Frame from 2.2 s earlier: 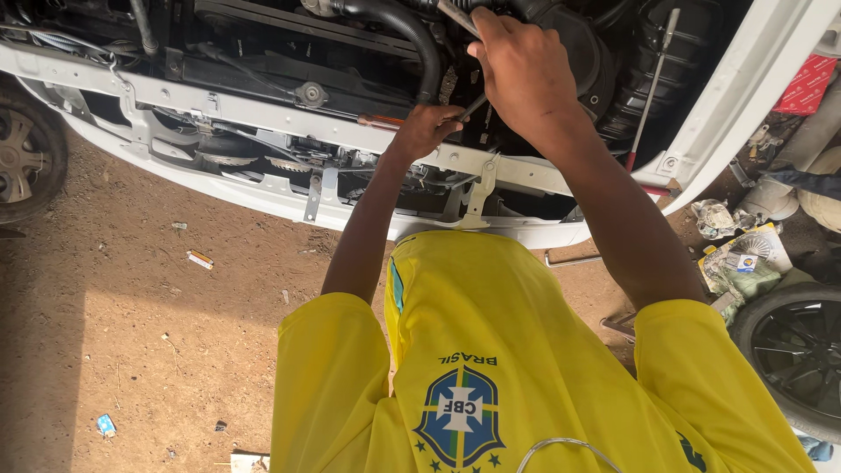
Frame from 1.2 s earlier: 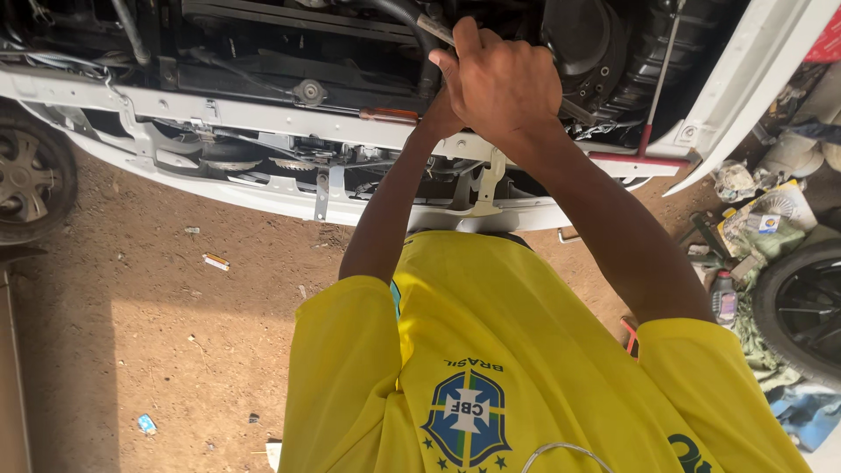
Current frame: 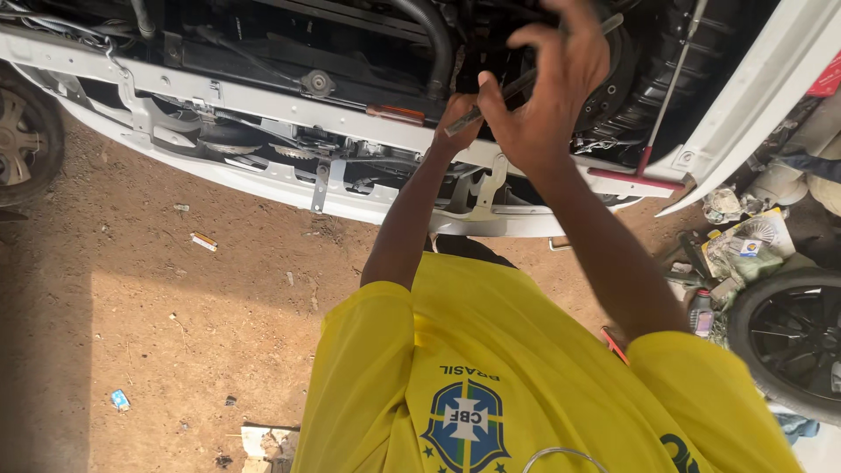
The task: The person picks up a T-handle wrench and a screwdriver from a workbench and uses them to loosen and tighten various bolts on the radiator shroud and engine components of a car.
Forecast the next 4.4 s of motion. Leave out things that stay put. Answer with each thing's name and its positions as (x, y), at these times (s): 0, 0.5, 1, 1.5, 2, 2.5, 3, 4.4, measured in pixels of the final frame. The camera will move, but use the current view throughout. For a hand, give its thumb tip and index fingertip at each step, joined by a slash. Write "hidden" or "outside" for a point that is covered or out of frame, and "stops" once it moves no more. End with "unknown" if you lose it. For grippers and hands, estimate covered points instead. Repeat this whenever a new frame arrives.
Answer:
dark metal T-handle socket wrench: (506, 95) (485, 110) (491, 108) (503, 103) (499, 97) (511, 35) (464, 95) (485, 112)
left hand: (493, 104)/(492, 109) (495, 108)/(480, 127) (491, 118)/(494, 115) (491, 107)/(492, 111) (491, 108)/(483, 118) (487, 109)/(475, 119) stops
right hand: (503, 84)/(516, 77) (515, 104)/(488, 76) (494, 96)/(538, 103) (521, 83)/(569, 31) (503, 87)/(507, 56) (501, 111)/(483, 96) (510, 123)/(475, 78) (519, 117)/(494, 71)

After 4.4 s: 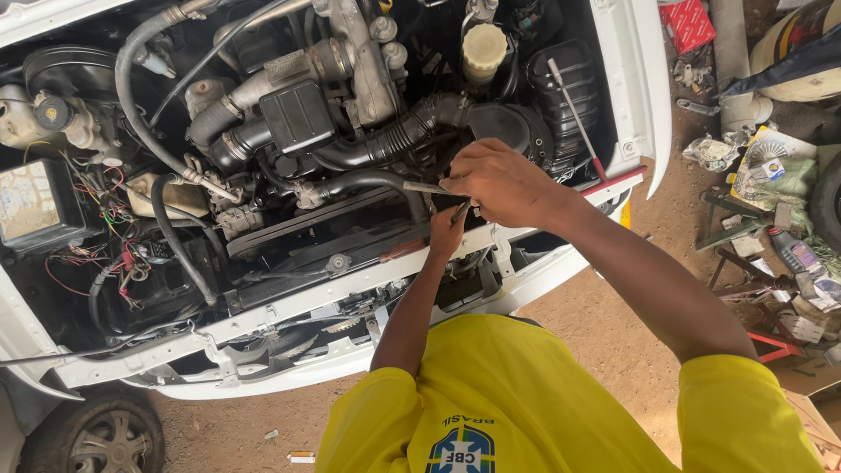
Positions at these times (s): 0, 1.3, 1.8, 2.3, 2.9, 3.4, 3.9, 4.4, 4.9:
left hand: (464, 209)/(460, 219) (466, 208)/(458, 225) (465, 211)/(463, 217) (462, 209)/(460, 217) (467, 211)/(462, 218) (467, 211)/(463, 217) (467, 213)/(464, 217) (469, 208)/(466, 213) (479, 218)/(475, 215)
right hand: (481, 199)/(446, 184) (459, 203)/(469, 182) (448, 209)/(428, 189) (456, 201)/(431, 199) (450, 208)/(424, 196) (467, 201)/(436, 197) (457, 217)/(443, 201) (468, 205)/(407, 190) (475, 203)/(486, 199)

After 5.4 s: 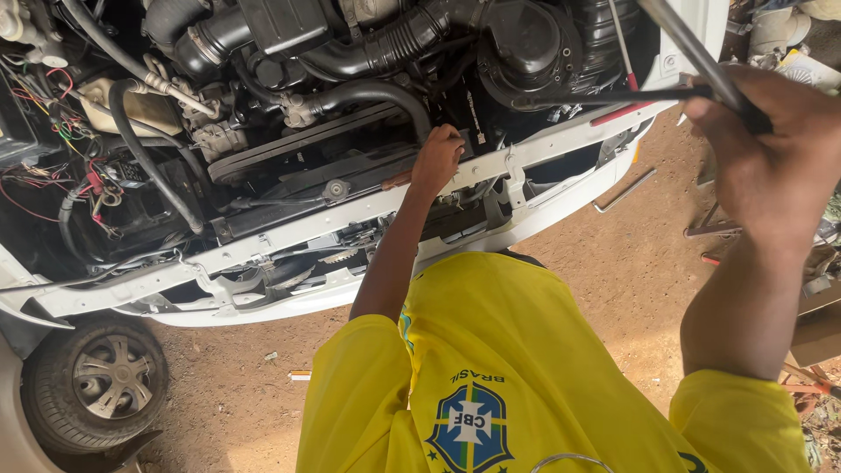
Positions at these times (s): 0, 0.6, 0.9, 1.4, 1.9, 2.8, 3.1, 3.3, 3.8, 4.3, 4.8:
dark metal T-handle socket wrench: (624, 96) (598, 128) (601, 135) (574, 177) (609, 166) (609, 178) (608, 180) (606, 181) (599, 184) (589, 192) (552, 183)
left hand: (462, 150)/(464, 144) (470, 133)/(478, 124) (456, 138)/(456, 127) (481, 143)/(483, 132) (449, 138)/(445, 132) (464, 156)/(466, 144) (462, 153)/(466, 146) (463, 156)/(468, 139) (465, 158)/(462, 146) (460, 152)/(466, 150) (454, 189)/(456, 170)
right hand: (706, 104)/(704, 95) (666, 130)/(665, 125) (696, 137)/(690, 137) (650, 185)/(637, 194) (691, 190)/(679, 202) (689, 204)/(681, 217) (687, 204)/(679, 216) (687, 205)/(679, 218) (677, 208)/(670, 222) (666, 231)/(662, 249) (631, 217)/(633, 231)

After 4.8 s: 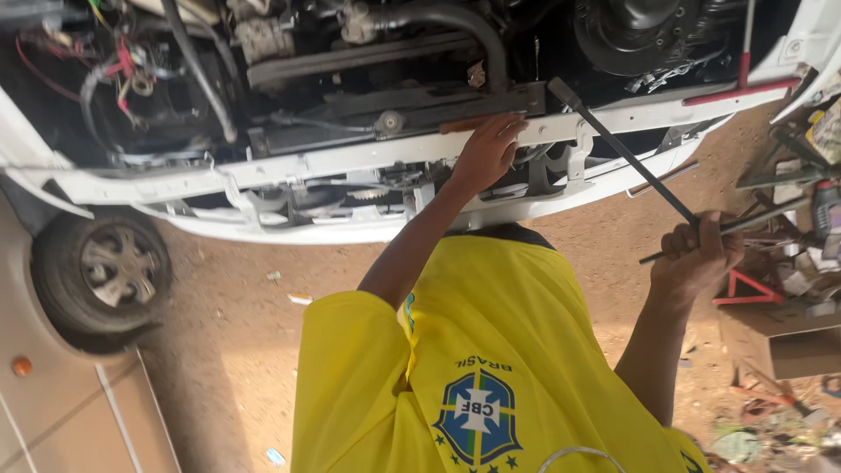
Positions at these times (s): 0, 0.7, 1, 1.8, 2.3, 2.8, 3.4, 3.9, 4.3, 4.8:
dark metal T-handle socket wrench: (631, 160) (478, 139) (370, 152) (226, 141) (233, 139) (204, 124) (200, 112) (200, 111) (213, 149) (219, 130)
left hand: (514, 146)/(523, 126) (378, 190)/(352, 174) (326, 167)/(318, 152) (265, 148)/(258, 132) (265, 150)/(258, 135) (274, 149)/(261, 133) (285, 121)/(283, 113) (280, 121)/(283, 122) (277, 125)/(280, 121) (274, 119)/(278, 115)
right hand: (710, 213)/(709, 228) (467, 158)/(466, 155) (363, 172)/(377, 171) (162, 159)/(198, 157) (161, 133)/(197, 134) (165, 145)/(173, 131) (167, 134)/(169, 131) (183, 123)/(181, 125) (185, 141)/(188, 139) (152, 154)/(184, 103)

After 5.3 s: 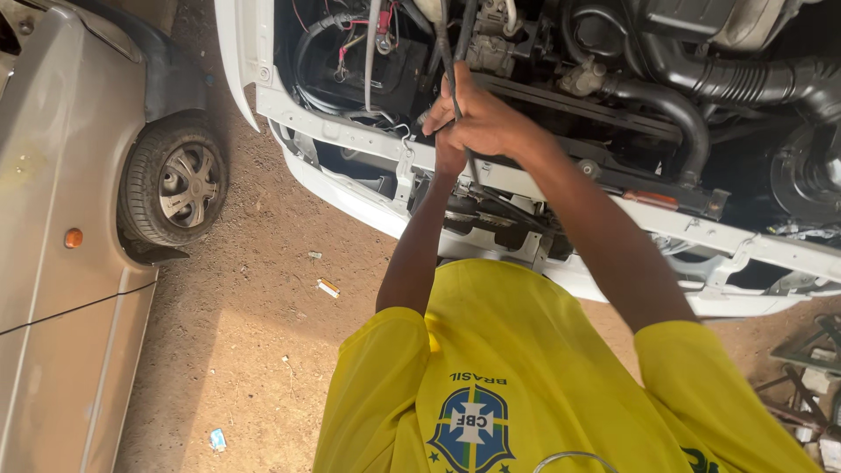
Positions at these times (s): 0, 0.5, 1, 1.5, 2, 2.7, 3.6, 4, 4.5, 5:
dark metal T-handle socket wrench: (456, 108) (429, 126) (445, 136) (450, 113) (436, 108) (443, 123) (438, 129) (449, 154) (459, 155) (459, 121)
right hand: (453, 132)/(446, 90) (457, 126)/(448, 103) (433, 135)/(446, 137) (451, 138)/(442, 114) (441, 122)/(478, 87) (446, 117)/(467, 84) (450, 150)/(463, 128) (455, 134)/(458, 91) (448, 148)/(506, 89) (477, 137)/(464, 34)

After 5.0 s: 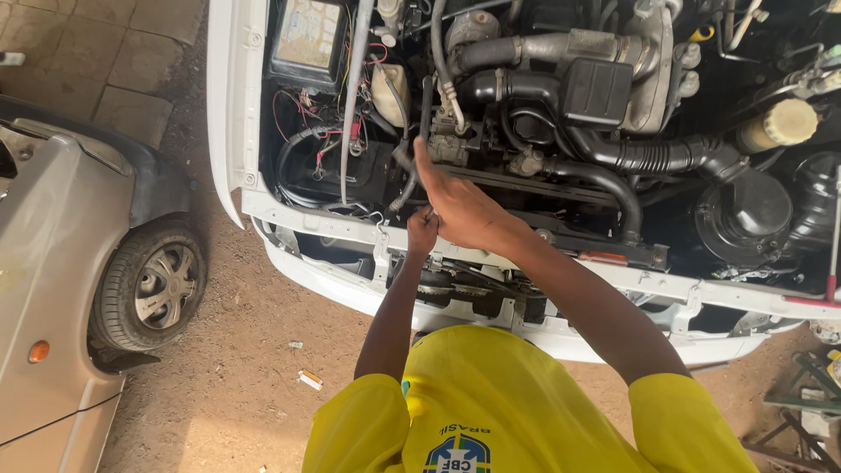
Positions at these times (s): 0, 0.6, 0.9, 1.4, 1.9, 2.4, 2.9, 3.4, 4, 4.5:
dark metal T-handle socket wrench: (426, 204) (417, 218) (431, 227) (415, 211) (427, 204) (424, 235) (409, 209) (441, 218) (433, 218) (436, 201)
right hand: (440, 217)/(419, 139) (418, 241)/(414, 196) (450, 221)/(427, 226) (397, 238)/(437, 206) (424, 208)/(412, 173) (430, 222)/(412, 213) (435, 223)/(431, 209) (431, 219)/(468, 197) (430, 213)/(429, 174) (426, 222)/(376, 207)

